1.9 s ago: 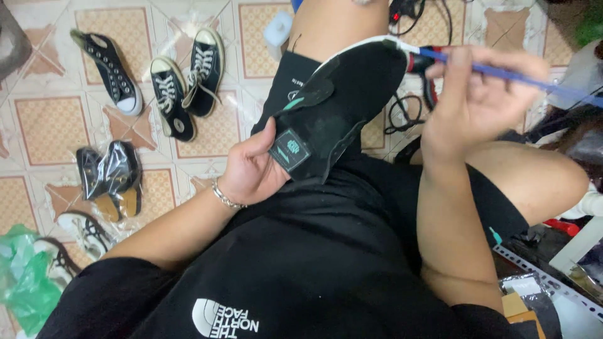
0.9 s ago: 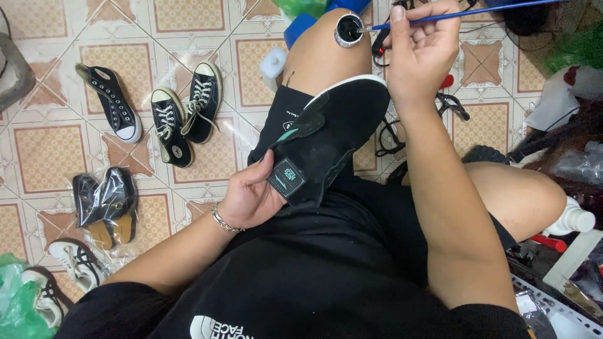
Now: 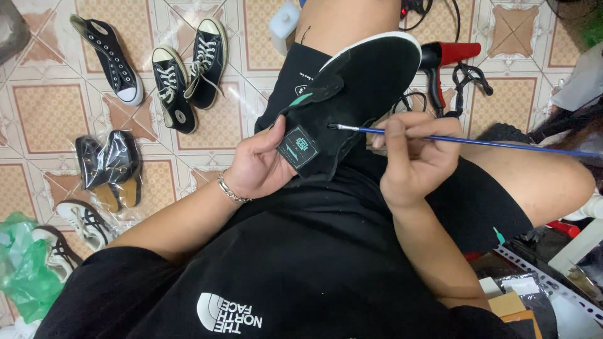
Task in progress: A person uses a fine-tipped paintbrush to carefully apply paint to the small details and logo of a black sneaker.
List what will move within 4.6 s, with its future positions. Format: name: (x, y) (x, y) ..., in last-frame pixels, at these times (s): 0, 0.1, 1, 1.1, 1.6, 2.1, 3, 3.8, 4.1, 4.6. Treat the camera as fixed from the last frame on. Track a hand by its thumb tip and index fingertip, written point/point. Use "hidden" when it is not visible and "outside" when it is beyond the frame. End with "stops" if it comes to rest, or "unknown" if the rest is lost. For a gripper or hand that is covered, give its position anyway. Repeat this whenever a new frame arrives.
blue fine-tipped paintbrush: (466, 141) (467, 142) (458, 168) (460, 163) outside outside (450, 150) (440, 171) (439, 173) (444, 176)
right hand: (394, 117)/(411, 136) (393, 116)/(408, 134) (386, 122)/(395, 146) (390, 118)/(400, 145) outside outside (395, 124)/(415, 145) (380, 138)/(396, 156) stops

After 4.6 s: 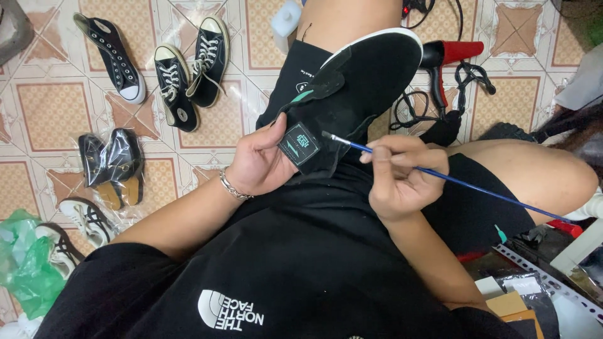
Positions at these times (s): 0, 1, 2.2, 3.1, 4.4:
blue fine-tipped paintbrush: (445, 177) outside outside (437, 170) (454, 176)
right hand: (383, 140)/(392, 160) outside outside (377, 131)/(385, 149) (387, 135)/(413, 147)

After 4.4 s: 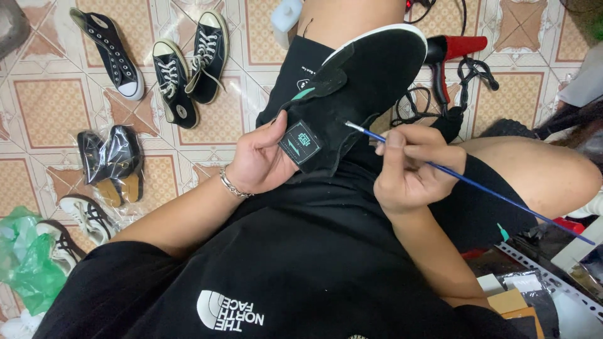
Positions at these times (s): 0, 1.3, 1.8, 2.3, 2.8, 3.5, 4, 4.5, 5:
blue fine-tipped paintbrush: (460, 177) outside outside (469, 156) (449, 183) (448, 183) (446, 189) (440, 194) (486, 142)
right hand: (392, 134)/(418, 148) outside outside (409, 122)/(427, 143) (379, 135)/(393, 158) (376, 139)/(389, 160) (379, 138)/(390, 161) (374, 136)/(384, 160) (441, 101)/(456, 117)

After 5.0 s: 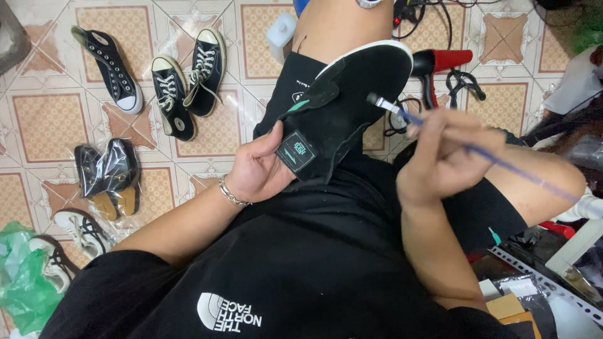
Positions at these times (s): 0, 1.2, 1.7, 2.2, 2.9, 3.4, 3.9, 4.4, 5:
blue fine-tipped paintbrush: (476, 149) outside (514, 12) (456, 157) (453, 175) (447, 185) (445, 193) (450, 186) outside
left hand: (278, 123)/(315, 121) (280, 126)/(315, 125) (275, 122)/(315, 122) (269, 117)/(309, 116) (271, 116)/(311, 115) (270, 117)/(309, 116) (269, 115)/(311, 114) (271, 113)/(313, 112) (276, 125)/(313, 124)
right hand: (432, 111)/(447, 126) outside outside (395, 134)/(413, 153) (382, 147)/(399, 166) (377, 150)/(392, 168) (376, 157)/(390, 176) (385, 153)/(402, 175) outside

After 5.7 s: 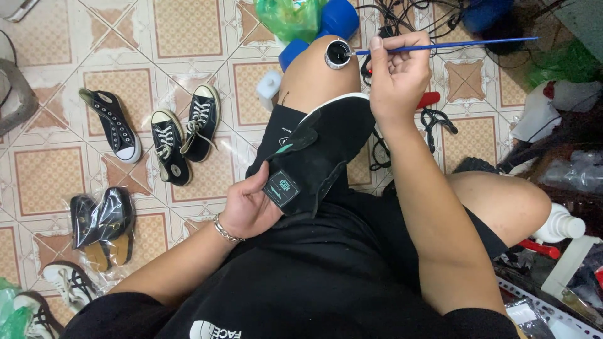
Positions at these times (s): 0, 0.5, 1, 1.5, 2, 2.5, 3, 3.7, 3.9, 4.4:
black sneaker with teal logo: (317, 153) (319, 147) (322, 145) (322, 144) (323, 140) (319, 152) (318, 153) (319, 149) (323, 147) (324, 148)
blue fine-tipped paintbrush: (439, 46) (450, 118) (431, 205) (431, 227) (421, 242) (465, 80) (442, 45) (444, 108) (439, 174) (437, 225)
left hand: (265, 164)/(301, 163) (261, 157)/(297, 154) (258, 153)/(296, 150) (257, 153)/(296, 151) (258, 152)/(296, 149) (261, 160)/(295, 155) (260, 163)/(293, 157) (259, 159)/(295, 161) (262, 158)/(298, 159) (259, 158)/(297, 154)
right hand: (376, 42)/(389, 45) (415, 103)/(431, 107) (369, 180)/(386, 199) (358, 190)/(371, 211) (349, 197)/(363, 219) (401, 65)/(421, 68) (376, 44)/(391, 47) (405, 93)/(424, 100) (381, 164)/(406, 169) (368, 182)/(382, 206)

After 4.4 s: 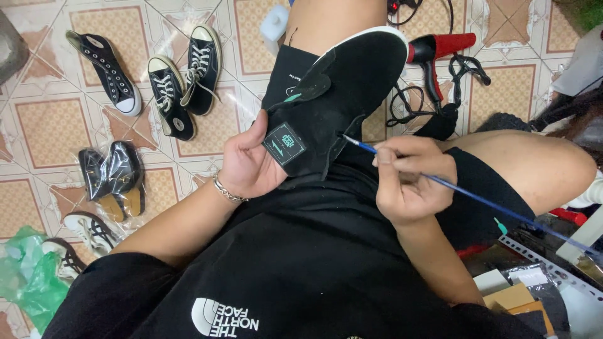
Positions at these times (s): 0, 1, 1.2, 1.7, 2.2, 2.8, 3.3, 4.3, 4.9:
blue fine-tipped paintbrush: (460, 189) (417, 220) (402, 215) (510, 33) outside outside (471, 109) (446, 67) (482, 58)
left hand: (261, 112)/(303, 108) (263, 113)/(302, 106) (264, 113)/(304, 108) (270, 119)/(310, 117) (264, 119)/(305, 115) stops
right hand: (382, 139)/(397, 168) (359, 165)/(370, 187) (351, 170)/(365, 192) (445, 9)/(474, 13) outside outside (405, 110)/(435, 110) (362, 119)/(382, 86) (402, 77)/(437, 61)

